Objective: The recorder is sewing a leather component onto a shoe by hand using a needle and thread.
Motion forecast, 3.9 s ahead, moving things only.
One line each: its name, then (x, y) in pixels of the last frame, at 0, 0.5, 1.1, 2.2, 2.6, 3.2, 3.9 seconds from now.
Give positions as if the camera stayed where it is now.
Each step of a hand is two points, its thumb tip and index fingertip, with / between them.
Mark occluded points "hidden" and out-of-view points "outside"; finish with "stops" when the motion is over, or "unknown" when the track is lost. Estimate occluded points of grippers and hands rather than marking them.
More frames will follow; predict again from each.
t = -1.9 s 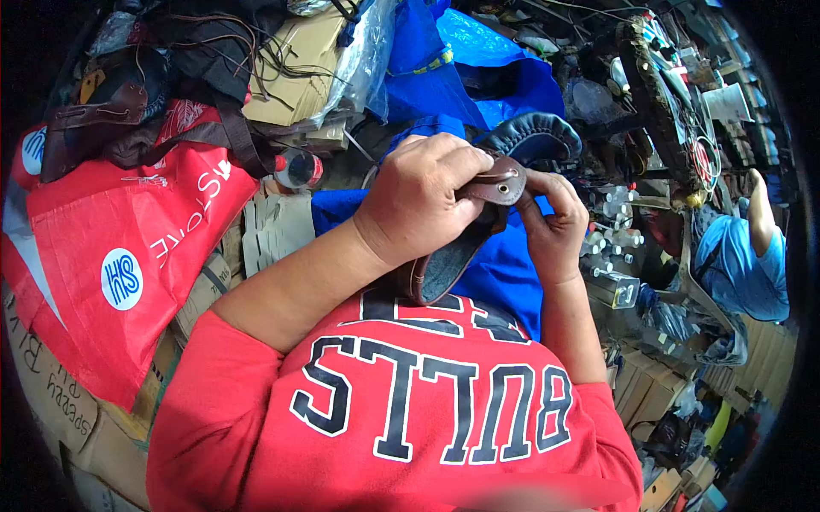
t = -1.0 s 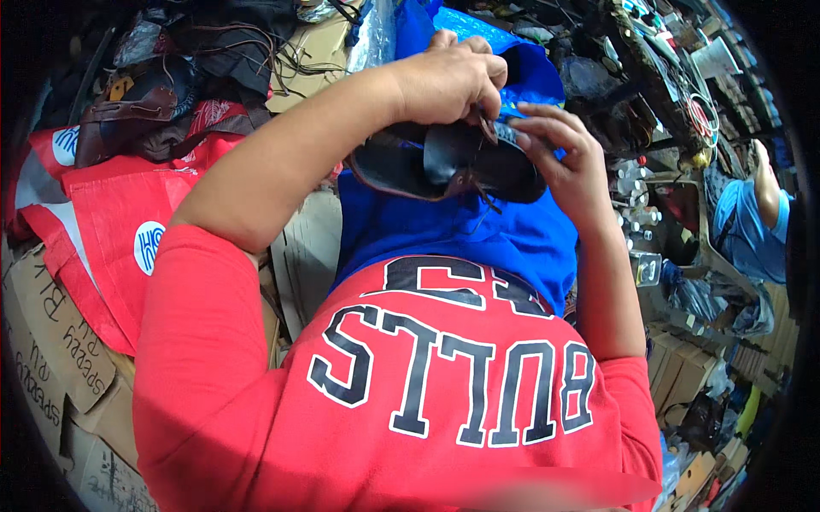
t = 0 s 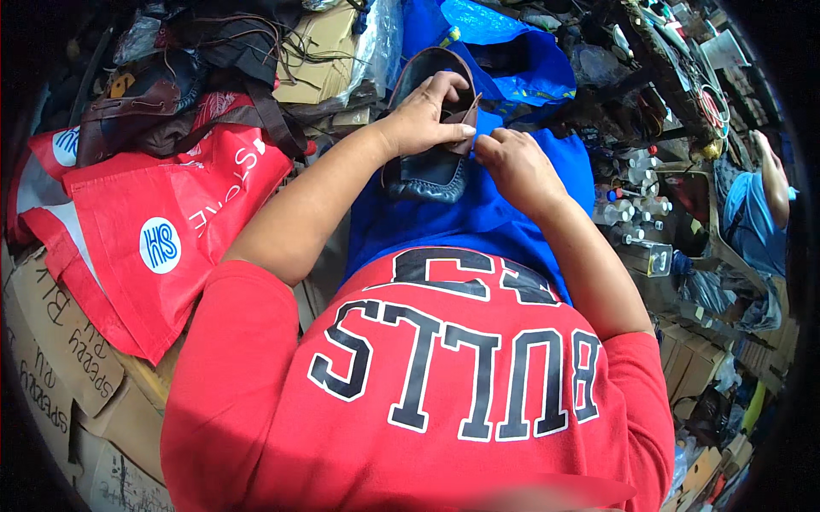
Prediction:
black and brown leather shoe: (432, 134) (427, 133) (412, 136) (426, 144) (436, 145) (427, 129) (418, 134)
sewing needle with dark thread: (473, 146) (470, 148) (566, 125) hidden hidden hidden (592, 178)
left hand: (473, 125)/(466, 98) (463, 138)/(447, 129) (436, 142)/(435, 134) (454, 149)/(454, 146) (446, 148)/(450, 139) (455, 97)/(442, 116) (437, 117)/(433, 120)
right hand: (488, 157)/(483, 152) (494, 163)/(487, 159) (623, 121)/(607, 118) (627, 284)/(633, 277) (492, 139)/(486, 121) (469, 124)/(468, 111) (598, 185)/(602, 189)

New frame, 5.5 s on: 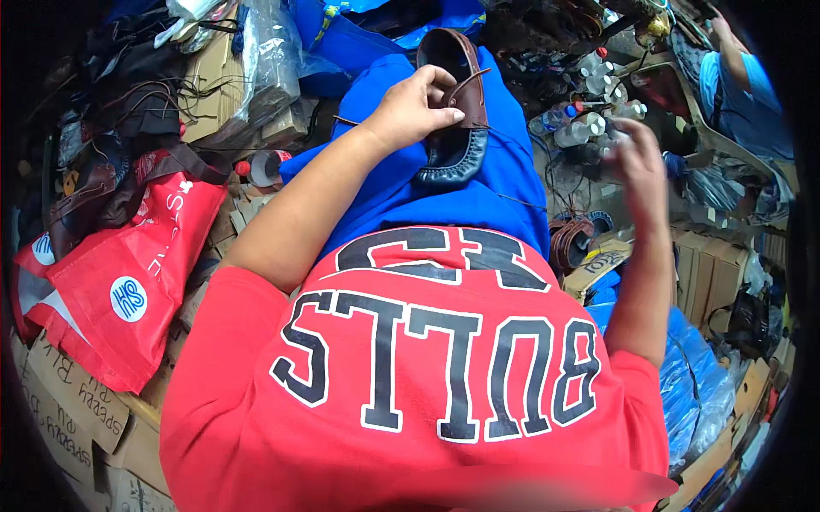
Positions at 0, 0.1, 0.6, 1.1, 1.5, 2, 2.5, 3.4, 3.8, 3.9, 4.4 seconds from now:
sewing needle with dark thread: hidden (511, 118) (484, 123) hidden hidden hidden hidden hidden hidden hidden hidden
left hand: (460, 114)/(449, 89) (460, 117)/(452, 97) (458, 117)/(445, 104) (474, 114)/(505, 111) (484, 115)/(512, 106) (478, 118)/(506, 107) (477, 121)/(504, 110) (479, 121)/(502, 111) (479, 121)/(504, 109) (478, 120)/(504, 108) (478, 122)/(494, 110)
right hand: (640, 147)/(644, 125) (532, 124)/(528, 115) (502, 128)/(496, 119) (506, 135)/(501, 126) (511, 131)/(508, 124) (502, 132)/(500, 126) (504, 134)/(501, 132) (503, 133)/(499, 127) (506, 127)/(500, 122) (507, 127)/(500, 121) (511, 135)/(511, 130)

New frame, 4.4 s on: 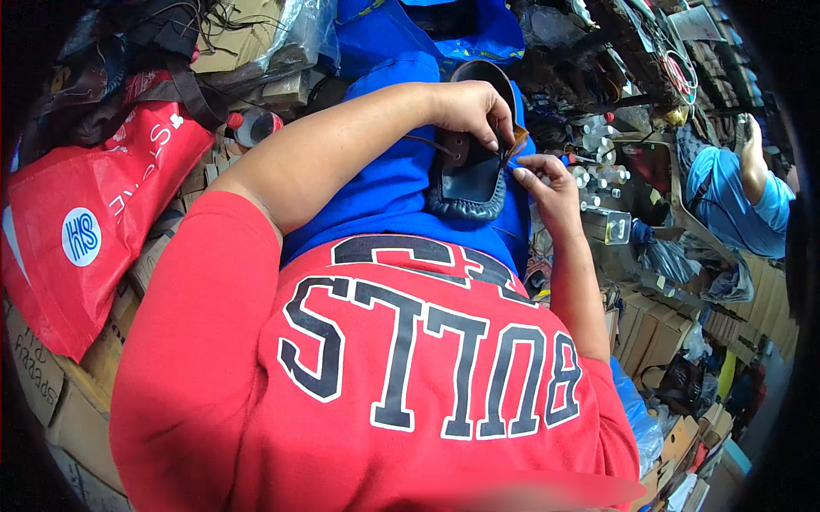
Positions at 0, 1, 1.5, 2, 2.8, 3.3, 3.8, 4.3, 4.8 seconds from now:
sewing needle with dark thread: hidden (463, 154) (445, 148) (427, 142) (464, 144) (487, 146) (492, 152) hidden hidden
left hand: (494, 150)/(511, 144) (445, 152)/(448, 151) (457, 153)/(455, 147) (389, 132)/(402, 132) unknown
right hand: (517, 172)/(518, 166) (481, 169)/(491, 115) (480, 168)/(490, 114) (489, 170)/(499, 121) (482, 162)/(484, 111) (522, 157)/(526, 131) (526, 160)/(529, 134) (516, 163)/(522, 140) (527, 145)/(525, 145)

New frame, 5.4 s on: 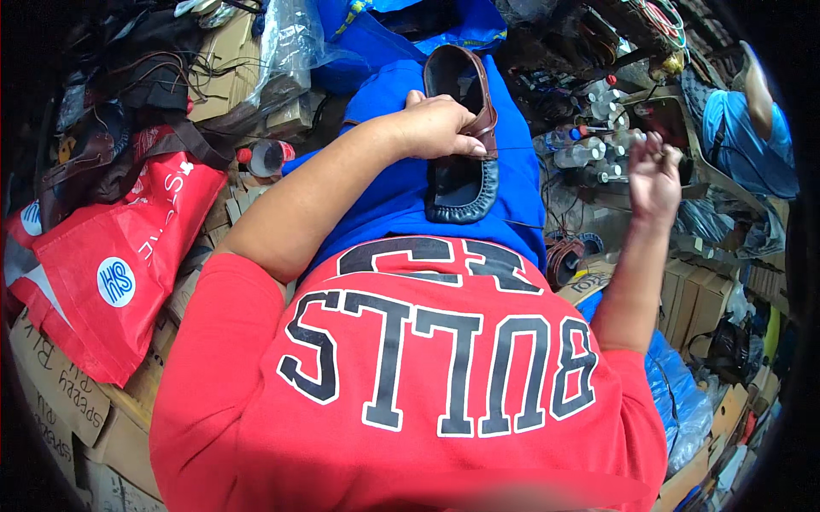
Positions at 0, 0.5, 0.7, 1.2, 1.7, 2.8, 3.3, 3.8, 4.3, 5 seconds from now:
black and brown leather shoe: (463, 136) (468, 139) (467, 138) (465, 140) (467, 140) (497, 150) (498, 149) (499, 150) (497, 148) (470, 137)
left hand: (481, 155)/(465, 146) (476, 160)/(470, 140) (476, 160)/(471, 139) (477, 162)/(469, 143) (465, 168)/(472, 149) (515, 153)/(526, 147) (521, 152)/(529, 147) (519, 152)/(528, 147) (514, 149)/(523, 145) (472, 128)/(477, 113)
right hand: (676, 151)/(665, 152) (590, 173)/(587, 160) (520, 164)/(511, 155) (518, 170)/(509, 160) (516, 166)/(507, 163) (543, 163)/(535, 159) (544, 157)/(534, 152) (547, 167)/(541, 159) (541, 164)/(540, 158) (506, 157)/(514, 138)

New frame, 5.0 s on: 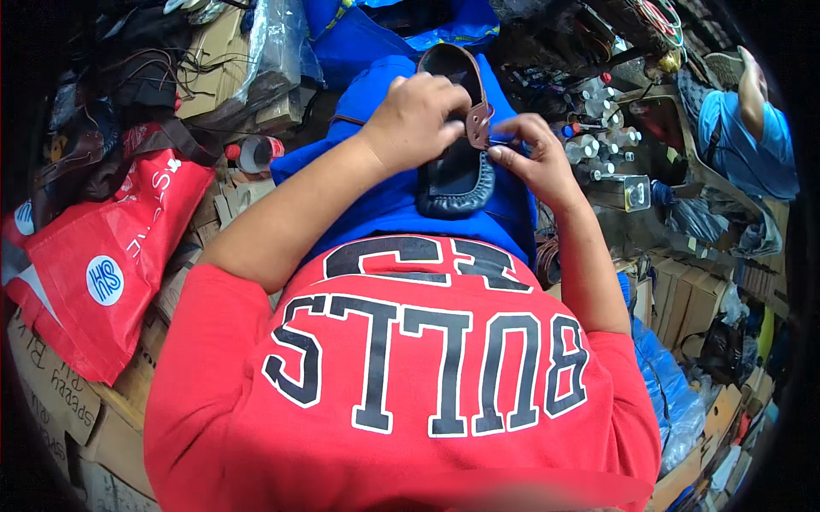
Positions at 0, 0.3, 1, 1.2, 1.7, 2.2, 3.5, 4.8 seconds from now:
sewing needle with dark thread: hidden hidden hidden hidden (355, 102) hidden hidden (530, 150)
left hand: (458, 124)/(464, 108) (461, 141)/(469, 139) (455, 143)/(457, 139) (452, 145)/(456, 146) (330, 105)/(335, 109) unknown
right hand: (493, 153)/(502, 134) (469, 160)/(476, 95) (472, 159)/(469, 104) (472, 162)/(466, 107) (474, 158)/(459, 102) (470, 162)/(459, 103) (490, 151)/(493, 126) (538, 163)/(533, 154)

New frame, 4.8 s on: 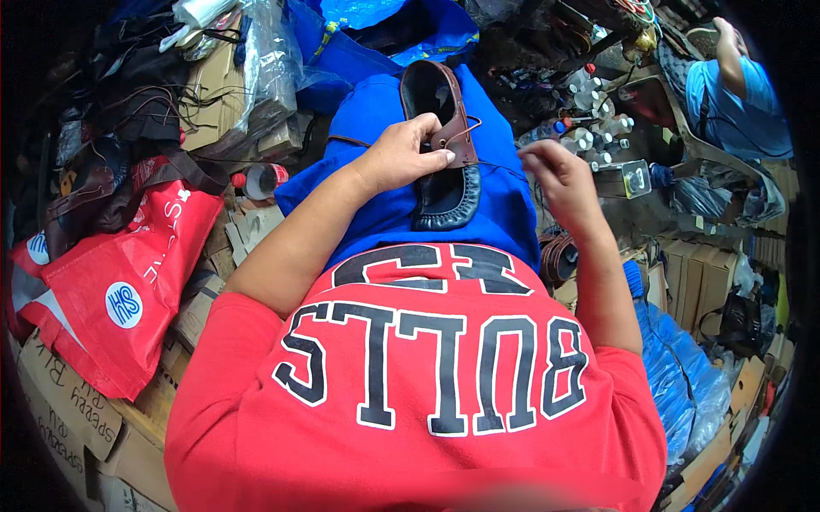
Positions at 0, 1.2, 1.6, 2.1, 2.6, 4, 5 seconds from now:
black and brown leather shoe: (442, 147) (443, 145) (438, 144) (445, 145) (444, 145) (446, 148) (458, 167)
sewing needle with dark thread: (518, 147) hidden hidden (458, 150) hidden hidden (616, 169)
left hand: (449, 157)/(437, 146) (434, 168)/(470, 149) (444, 158)/(459, 144) (430, 148)/(441, 143) (192, 101)/(201, 88) (477, 129)/(465, 127) (618, 137)/(588, 170)
right hand: (527, 159)/(521, 151) (489, 165)/(485, 157) (471, 169)/(476, 129) (476, 162)/(480, 121) (478, 164)/(479, 118) (725, 217)/(721, 206) (672, 230)/(650, 212)

